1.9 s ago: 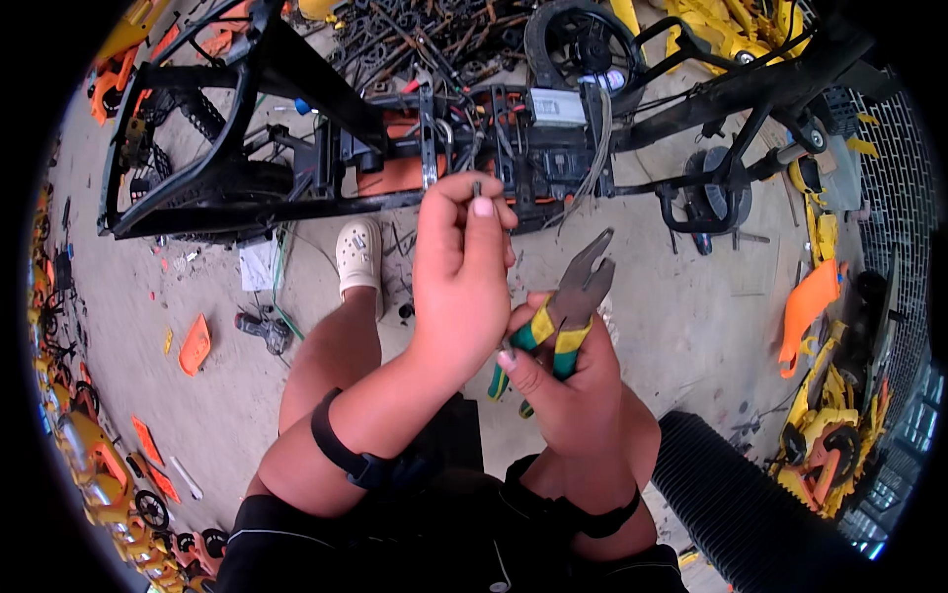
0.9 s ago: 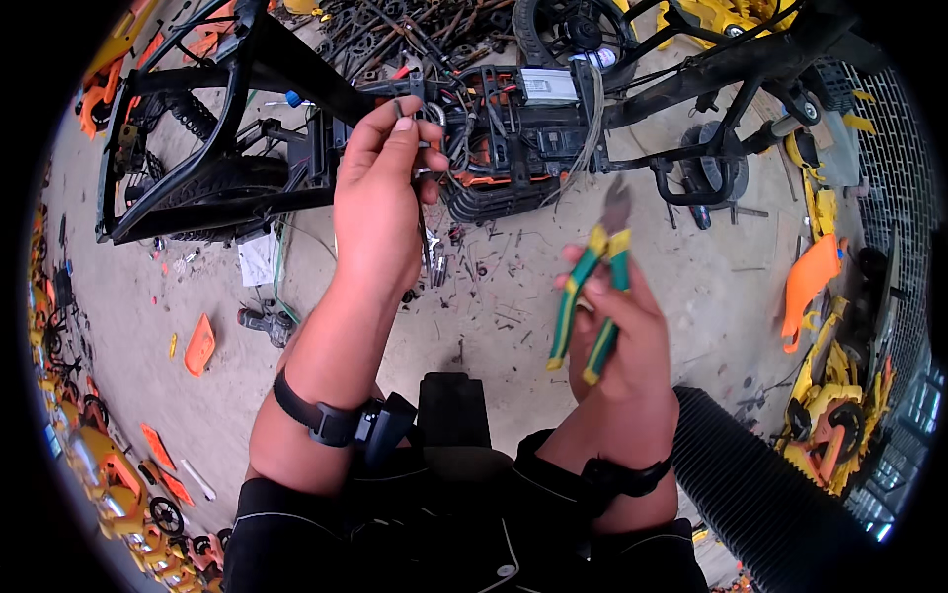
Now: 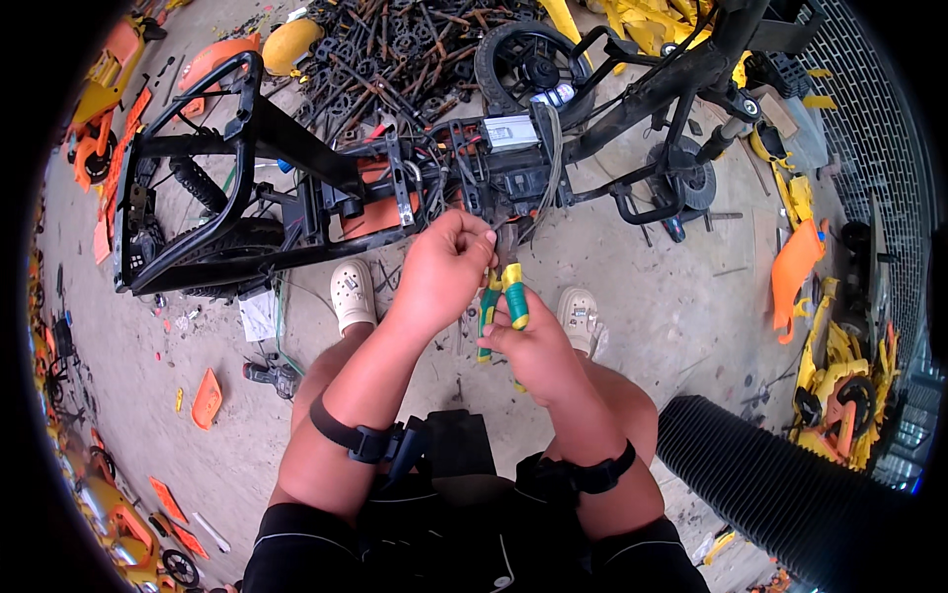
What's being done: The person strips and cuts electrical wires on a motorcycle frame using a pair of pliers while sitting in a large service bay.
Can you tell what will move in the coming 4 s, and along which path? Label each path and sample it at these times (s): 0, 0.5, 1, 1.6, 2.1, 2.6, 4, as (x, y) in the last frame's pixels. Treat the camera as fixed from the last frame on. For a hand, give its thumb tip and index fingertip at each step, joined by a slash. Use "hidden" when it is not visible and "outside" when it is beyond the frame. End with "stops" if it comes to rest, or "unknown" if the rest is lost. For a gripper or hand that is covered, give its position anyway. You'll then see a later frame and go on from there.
pliers with green and yellow handles: (505, 289) (517, 289) (532, 289) (549, 299) (544, 326) (521, 322) (492, 303)
short piece of wire: (493, 233) (505, 244) (519, 245) (514, 251) (515, 278) (503, 250) (467, 261)
left hand: (490, 239)/(487, 242) (500, 249)/(497, 251) (516, 248)/(513, 249) (506, 247)/(518, 249) (504, 275)/(518, 271) (496, 260)/(500, 235) (465, 268)/(454, 263)
right hand: (488, 328)/(491, 289) (496, 328)/(506, 281) (508, 316)/(513, 289) (522, 335)/(517, 290) (517, 369)/(511, 312) (515, 367)/(506, 317) (484, 326)/(482, 297)

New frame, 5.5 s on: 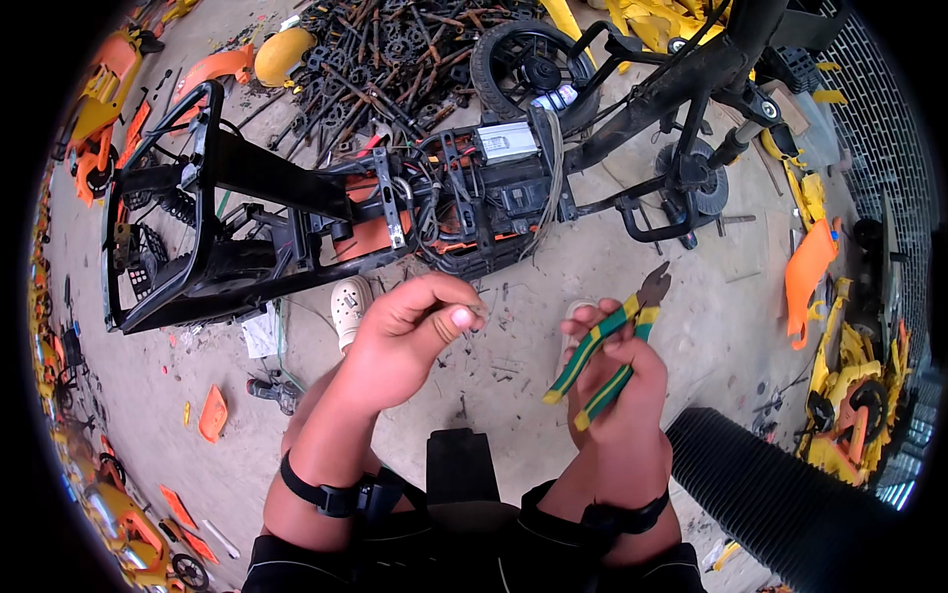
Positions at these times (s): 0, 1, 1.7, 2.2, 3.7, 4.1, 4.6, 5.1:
pliers with green and yellow handles: (625, 329) (574, 362) (542, 338) (499, 293) (493, 283) (487, 283) (474, 271) (460, 274)
short piece of wire: (476, 314) (488, 335) (489, 243) (452, 236) (462, 245) (443, 250) (416, 245) (390, 262)
left hand: (469, 311)/(474, 311) (490, 340)/(503, 342) (480, 257)/(505, 247) (441, 240)/(448, 222) (465, 252)/(456, 247) (469, 250)/(456, 242) (446, 233)/(428, 234) (336, 193)/(415, 205)
right hand: (613, 344)/(600, 301) (559, 405)/(540, 347) (521, 382)/(518, 325) (499, 342)/(480, 295) (477, 325)/(476, 272) (463, 317)/(471, 262) (461, 322)/(458, 294) (463, 333)/(461, 311)

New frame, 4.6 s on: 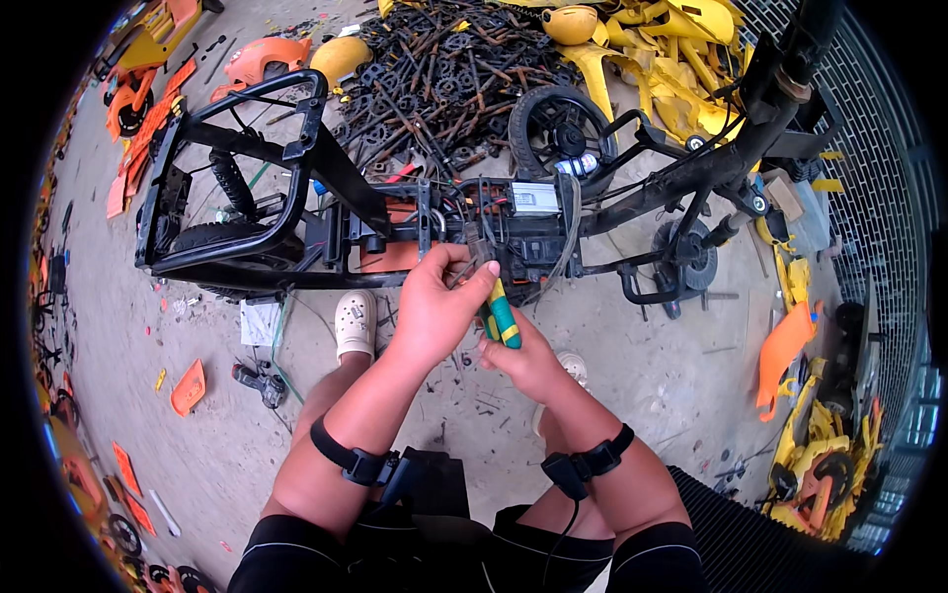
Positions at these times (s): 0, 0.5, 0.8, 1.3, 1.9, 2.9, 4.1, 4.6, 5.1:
pliers with green and yellow handles: (499, 304) (492, 303) (490, 334) (528, 431) (491, 463) (491, 422) (479, 431) stops
short piece of wire: (465, 271) (448, 280) hidden hidden hidden (467, 394) hidden hidden hidden
left hand: (494, 267)/(475, 265) (421, 212)/(474, 239) (443, 210)/(495, 274) (508, 321)/(548, 389) (476, 386)/(465, 385) (474, 398)/(475, 386) (472, 408)/(466, 401) stops
right hand: (481, 344)/(480, 321) (486, 352)/(486, 334) (486, 387)/(479, 376) (511, 488)/(495, 468) (486, 500)/(474, 463) (480, 476)/(480, 420) (465, 479)/(472, 426) (471, 477)/(480, 423) (464, 472)/(481, 418)

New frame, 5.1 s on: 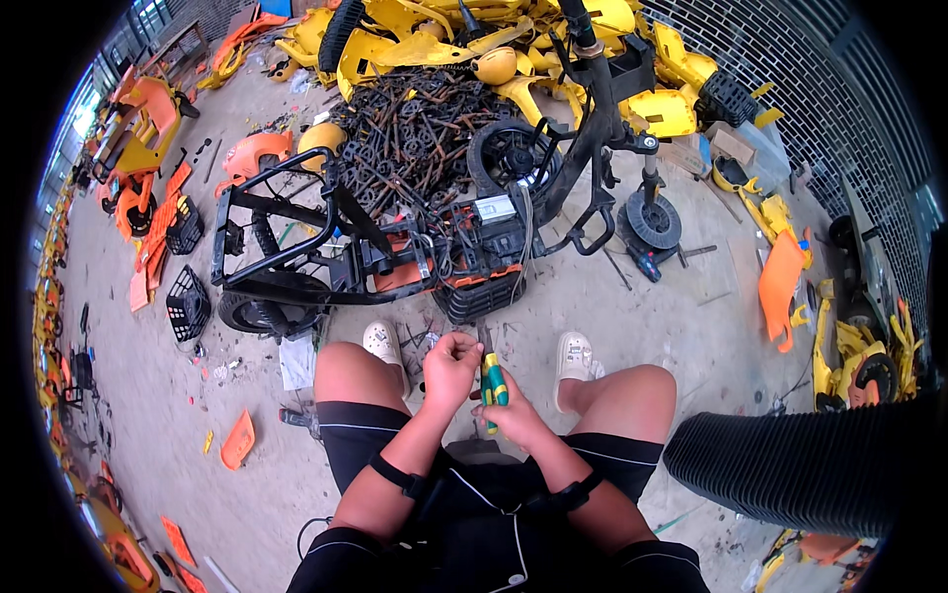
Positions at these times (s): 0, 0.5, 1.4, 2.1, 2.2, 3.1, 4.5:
pliers with green and yellow handles: (492, 374) (493, 373) (510, 374) (518, 356) (520, 337) (501, 320) (501, 312)
short piece of wire: hidden hidden hidden (480, 327) (487, 311) (461, 269) (475, 277)
left hand: (478, 347)/(474, 346) (480, 348)/(475, 347) (479, 348)/(474, 344) (477, 331)/(474, 321) (484, 315)/(480, 307) (470, 275)/(464, 250) (483, 283)/(473, 271)
right hand: (482, 411)/(488, 368) (483, 402)/(488, 381) (499, 398)/(495, 382) (515, 408)/(503, 366) (514, 389)/(511, 345) (501, 366)/(491, 325) (493, 358)/(496, 314)

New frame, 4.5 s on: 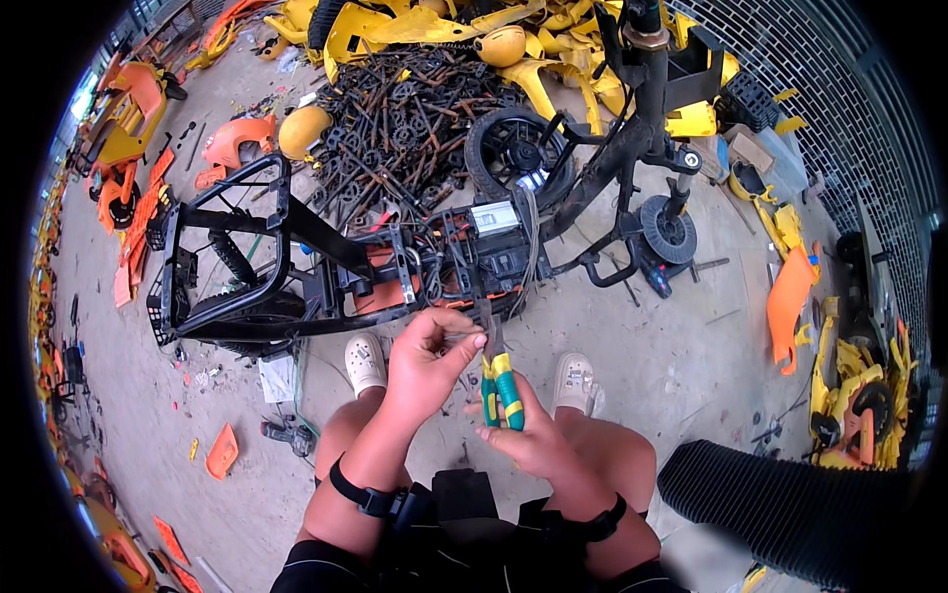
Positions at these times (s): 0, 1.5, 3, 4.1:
short piece of wire: (467, 335) (476, 335) (485, 329) (471, 320)
right hand: (487, 432)/(492, 373) (481, 409)/(487, 377) (489, 410)/(480, 363) (484, 422)/(474, 371)

